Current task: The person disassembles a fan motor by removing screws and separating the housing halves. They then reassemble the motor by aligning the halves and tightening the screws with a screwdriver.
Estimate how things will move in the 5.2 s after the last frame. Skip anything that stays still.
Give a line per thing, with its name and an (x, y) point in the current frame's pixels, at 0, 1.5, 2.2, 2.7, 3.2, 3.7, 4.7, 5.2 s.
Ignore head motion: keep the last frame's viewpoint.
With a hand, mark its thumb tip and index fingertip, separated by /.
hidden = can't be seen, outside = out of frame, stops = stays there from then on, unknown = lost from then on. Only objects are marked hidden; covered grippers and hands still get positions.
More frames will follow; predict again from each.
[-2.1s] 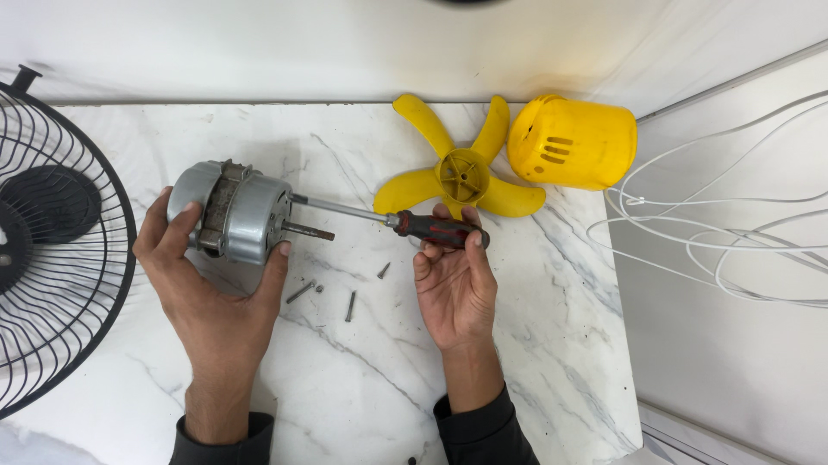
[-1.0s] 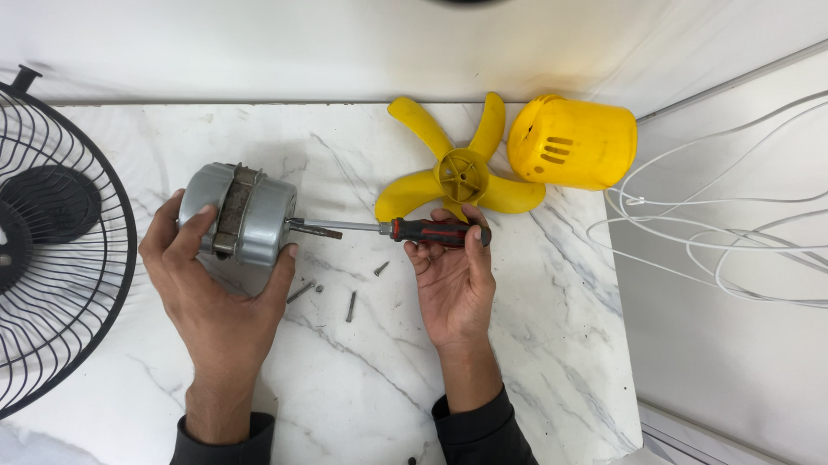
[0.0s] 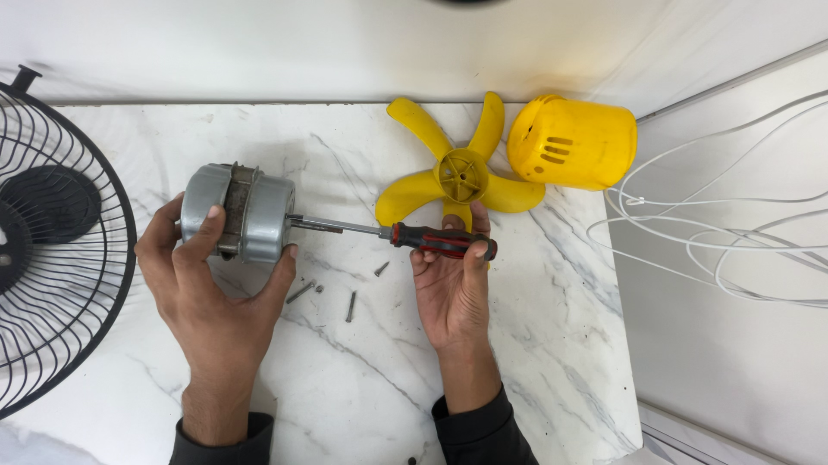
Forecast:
left hand: (290, 250)/(213, 210) (288, 235)/(253, 211) (290, 241)/(292, 224) (289, 235)/(291, 220) (284, 233)/(288, 221) (276, 227)/(277, 214) (276, 234)/(280, 217) (275, 232)/(273, 209)
right hand: (482, 246)/(473, 204) (478, 251)/(467, 218) (489, 255)/(458, 226) (481, 244)/(465, 207) (478, 251)/(463, 218) (476, 253)/(458, 225) (475, 254)/(464, 217) (473, 256)/(465, 224)

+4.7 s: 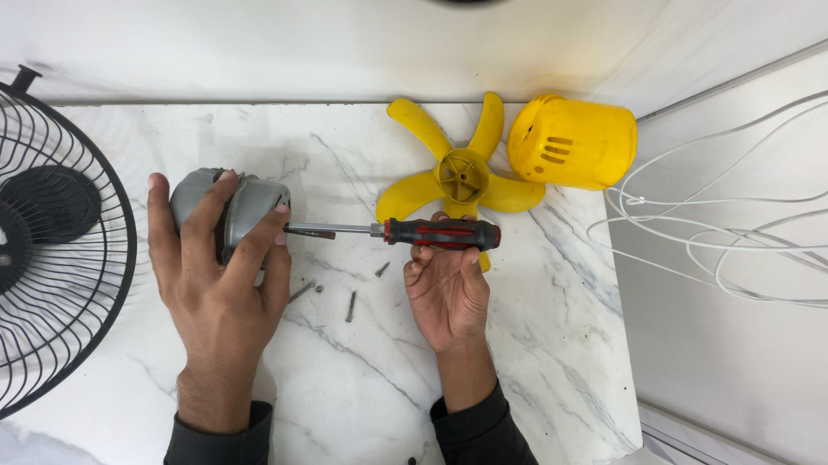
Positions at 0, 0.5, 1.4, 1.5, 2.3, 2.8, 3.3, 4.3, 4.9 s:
right hand: (475, 253)/(465, 217) (473, 255)/(465, 224) (473, 249)/(464, 213) (472, 246)/(466, 208) (451, 251)/(449, 218) (436, 251)/(433, 221) (475, 244)/(432, 207) (453, 241)/(428, 207) (448, 244)/(429, 225)

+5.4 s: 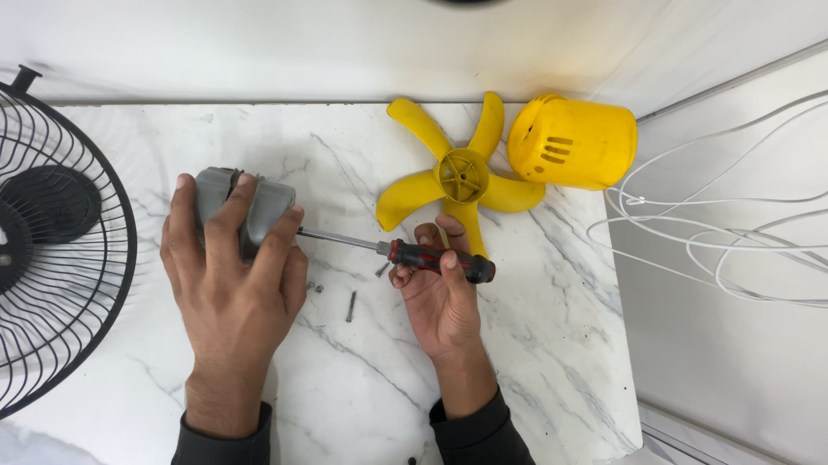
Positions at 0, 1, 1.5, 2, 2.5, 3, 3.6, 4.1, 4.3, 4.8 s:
red and black screwdriver: (393, 251) (386, 239) (388, 237) (393, 239) (399, 235) (392, 215) (368, 228) (341, 242) (343, 243) (345, 229)
left hand: (285, 238)/(289, 223) (274, 231)/(259, 205) (278, 237)/(269, 210) (287, 240)/(293, 220) (273, 232)/(272, 234) (279, 229)/(275, 228) (279, 230)/(273, 232) (279, 235)/(276, 234) (284, 231)/(273, 243) (271, 239)/(269, 217)
right hand: (451, 256)/(440, 222) (461, 244)/(437, 220) (465, 242)/(449, 208) (452, 241)/(454, 202) (474, 241)/(463, 211) (464, 228)/(446, 201) (391, 256)/(397, 230) (350, 272)/(363, 254) stops

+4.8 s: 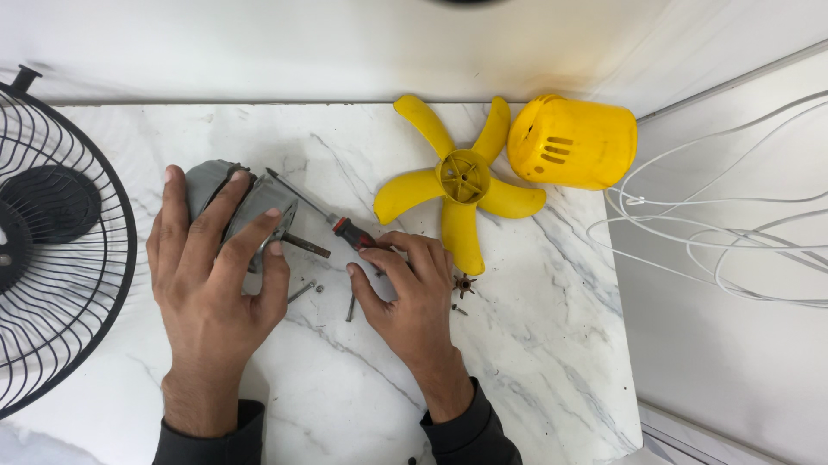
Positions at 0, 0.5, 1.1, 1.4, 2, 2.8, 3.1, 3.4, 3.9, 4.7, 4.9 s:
silver metal fan motor: (241, 213) (243, 215) (248, 217) (251, 219) (252, 218) (254, 218) (254, 219) (253, 218) (256, 222) stops
red and black screwdriver: (344, 229) (357, 205) stops
left hand: (270, 239)/(268, 217) (277, 242)/(255, 210) (276, 251)/(211, 206) (276, 258)/(230, 216) (280, 261)/(279, 237) (283, 263)/(284, 241) (282, 265)/(280, 251) (278, 269)/(281, 249) (280, 273)/(284, 254) stops
right hand: (354, 267)/(365, 253) (353, 249)/(360, 236) (284, 253)/(293, 243) (289, 250)/(291, 246) (294, 249)/(297, 245) (299, 250)/(301, 245) (292, 257)/(301, 248) (287, 258)/(294, 252) (297, 262)/(306, 251) (299, 264)/(315, 253) (302, 262)/(318, 253)

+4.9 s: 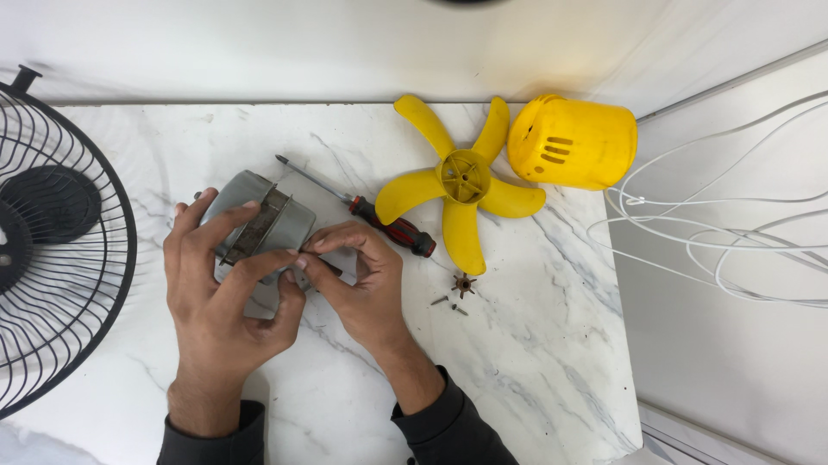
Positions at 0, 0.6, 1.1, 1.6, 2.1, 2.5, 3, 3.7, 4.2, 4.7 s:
left hand: (283, 274)/(286, 260) (294, 261)/(288, 242) (297, 263)/(290, 249) (297, 261)/(288, 242) (301, 265)/(290, 249) (293, 259)/(284, 236) (297, 262)/(288, 242) (289, 263)/(292, 254) (297, 255)/(301, 235) (281, 258)/(276, 242)
right hand: (302, 262)/(318, 253) (306, 254)/(316, 242) (309, 255)/(321, 248) (303, 252)/(315, 252) (307, 253)/(316, 242) (304, 248)/(313, 232) (307, 253)/(319, 241) (300, 254)/(314, 242) (299, 247)/(311, 225) (269, 278)/(284, 209)

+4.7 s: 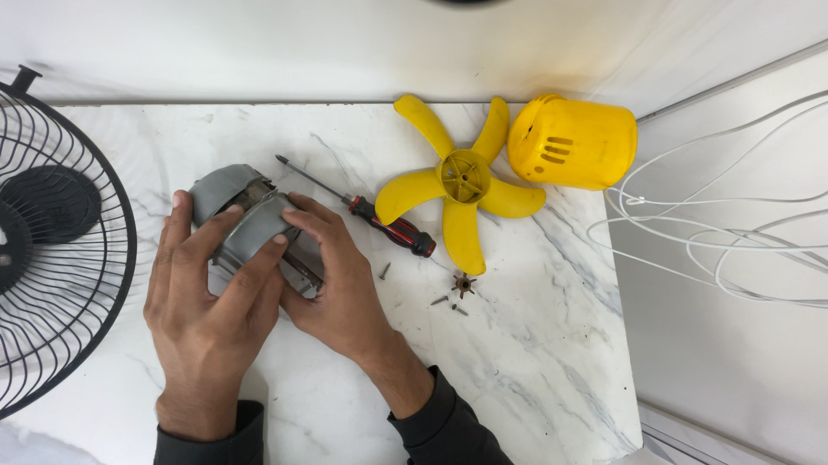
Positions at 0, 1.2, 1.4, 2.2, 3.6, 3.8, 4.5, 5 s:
left hand: (281, 259)/(277, 242) (276, 248)/(273, 247) (277, 248)/(280, 238) (273, 246)/(266, 250) (271, 250)/(271, 244) (274, 255)/(272, 259) (283, 256)/(227, 193) (288, 264)/(233, 216)
right hand: (270, 278)/(285, 209) (269, 280)/(280, 207) (270, 282)/(281, 207) (268, 282)/(281, 207) (267, 283)/(282, 213) (263, 282)/(289, 210) (288, 254)/(299, 230) (301, 246)/(303, 233)

